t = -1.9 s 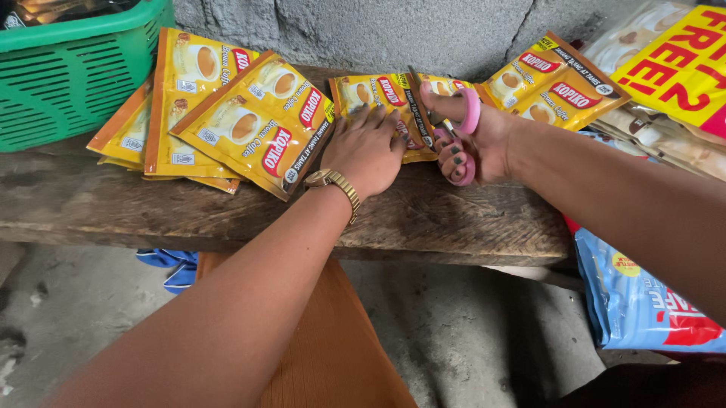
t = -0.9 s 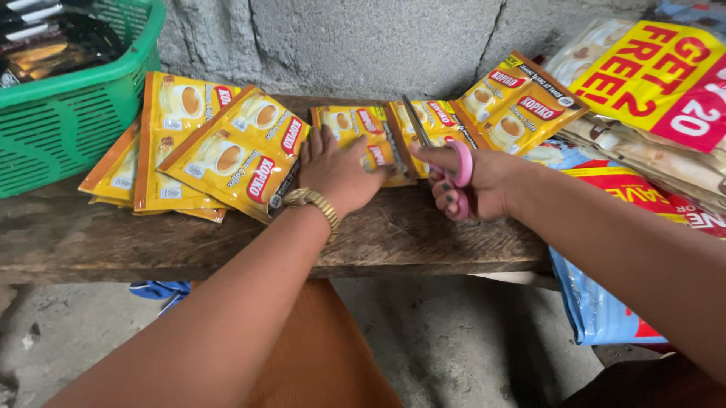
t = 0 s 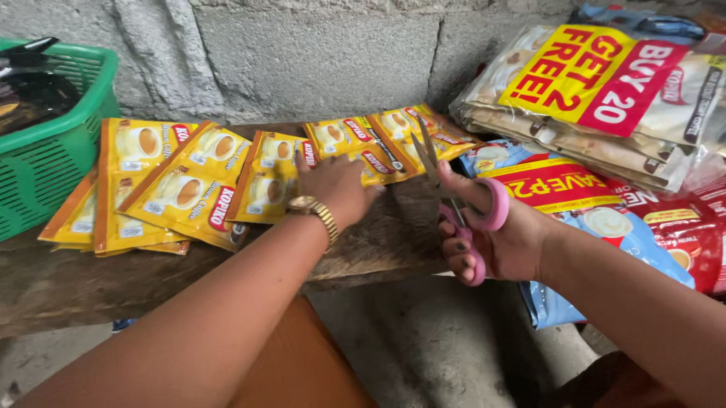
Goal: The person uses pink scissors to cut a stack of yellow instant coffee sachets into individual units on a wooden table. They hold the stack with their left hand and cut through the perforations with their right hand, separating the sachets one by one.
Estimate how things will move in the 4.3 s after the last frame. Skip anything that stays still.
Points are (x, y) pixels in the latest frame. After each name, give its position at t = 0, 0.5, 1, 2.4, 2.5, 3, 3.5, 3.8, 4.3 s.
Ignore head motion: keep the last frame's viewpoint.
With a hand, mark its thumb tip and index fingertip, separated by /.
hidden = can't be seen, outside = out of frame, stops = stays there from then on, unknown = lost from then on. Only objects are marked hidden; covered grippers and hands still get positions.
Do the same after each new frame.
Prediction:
pink-handled scissors: (454, 206) (464, 244) (459, 248) (445, 235) (444, 237) (440, 239) (438, 241) (439, 233) (422, 209)
yellow Kopiko twin sachet: (354, 151) (336, 151) (341, 150) (347, 163) stops
yellow Kopiko twin sachet: (422, 136) (404, 141) (410, 139) (417, 151) stops
left hand: (377, 189)/(360, 170) (347, 177)/(340, 182) (370, 182)/(366, 171) (373, 177)/(355, 152) stops
right hand: (443, 166)/(458, 230) (453, 196)/(484, 281) (451, 210)/(470, 283) (424, 206)/(461, 266) (422, 208)/(461, 267) (420, 209)/(462, 267) (414, 221)/(457, 263) (425, 197)/(462, 259) (403, 177)/(441, 230)

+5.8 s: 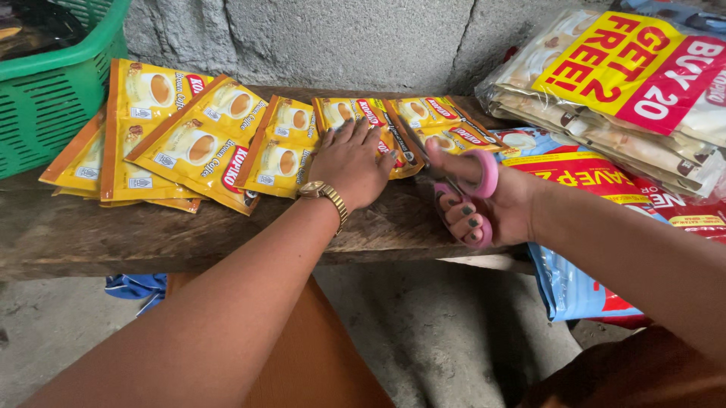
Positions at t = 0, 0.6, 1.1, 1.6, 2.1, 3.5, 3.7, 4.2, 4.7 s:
pink-handled scissors: (447, 179) (436, 164) (436, 168) (466, 199) (464, 190) (454, 181) (456, 179) (450, 177) (447, 175)
yellow Kopiko twin sachet: (365, 138) (364, 137) (362, 138) (379, 165) stops
yellow Kopiko twin sachet: (442, 128) (442, 128) (442, 128) (469, 149) (467, 138) stops
left hand: (392, 156)/(376, 126) (392, 156)/(375, 125) (391, 158)/(374, 127) (407, 160)/(388, 154) (397, 158)/(381, 129) (396, 158)/(381, 128) unknown
right hand: (431, 147)/(461, 198) (419, 127)/(447, 181) (414, 139)/(444, 178) (448, 173)/(476, 213) (445, 145)/(464, 211) (430, 139)/(458, 196) (435, 139)/(460, 195) (439, 129)/(447, 195) (438, 131)/(454, 196)

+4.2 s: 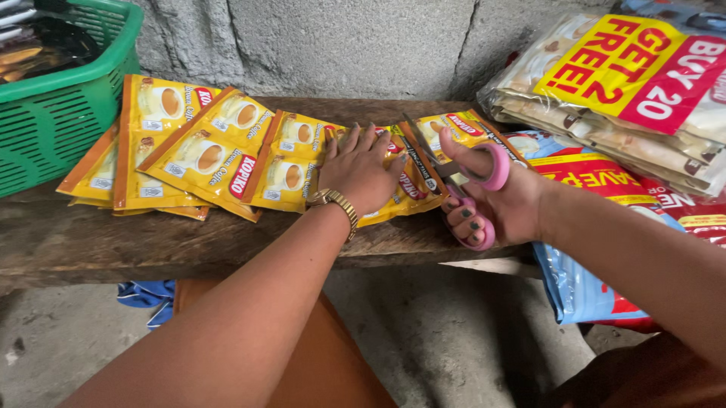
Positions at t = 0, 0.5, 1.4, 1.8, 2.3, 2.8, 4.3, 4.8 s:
pink-handled scissors: (456, 180) (453, 179) (459, 184) (449, 167) (450, 166) (448, 167) (582, 160) (546, 153)
yellow Kopiko twin sachet: (467, 145) (467, 145) (467, 145) (467, 145) (467, 145) (467, 145) (467, 145) (489, 139)
right hand: (444, 134)/(454, 199) (443, 135)/(460, 200) (437, 153)/(468, 196) (434, 134)/(456, 182) (434, 133)/(457, 178) (430, 136)/(459, 179) (605, 187)/(608, 175) (442, 168)/(461, 144)

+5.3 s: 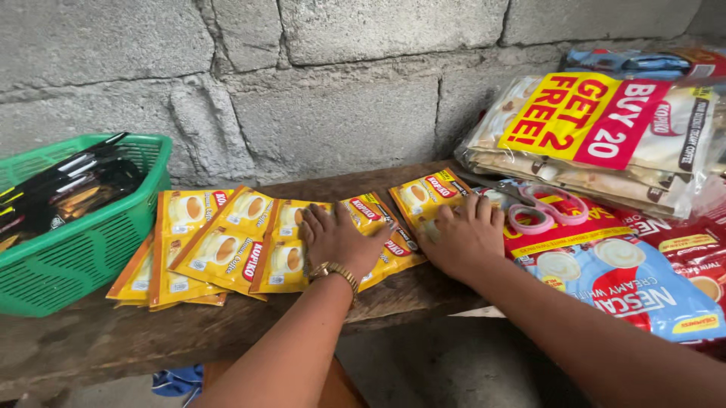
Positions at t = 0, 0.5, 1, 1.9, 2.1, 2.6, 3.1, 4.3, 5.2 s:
yellow Kopiko twin sachet: (440, 210) (452, 188) (370, 246) (288, 238) (287, 231) (300, 221) (332, 203) (341, 199) (347, 208)
stack of yellow Kopiko sachets: (198, 246) (198, 246) (198, 246) (220, 242) (236, 231) (275, 213) (332, 176) (346, 178) (351, 184)
left hand: (389, 227)/(332, 202) (363, 214)/(342, 192) (317, 181)/(319, 180) (195, 206)/(155, 241) (237, 199)/(201, 230) (300, 195)/(282, 200) (334, 203)/(311, 164) (340, 187)/(301, 134) (349, 203)/(307, 163)
right hand: (419, 237)/(445, 214) (455, 163)/(468, 161) (371, 225)/(386, 224) (309, 217)/(339, 205) (312, 212)/(337, 203) (320, 203)/(338, 203) (356, 156)/(363, 143) (393, 154)/(383, 132) (400, 154)/(365, 149)

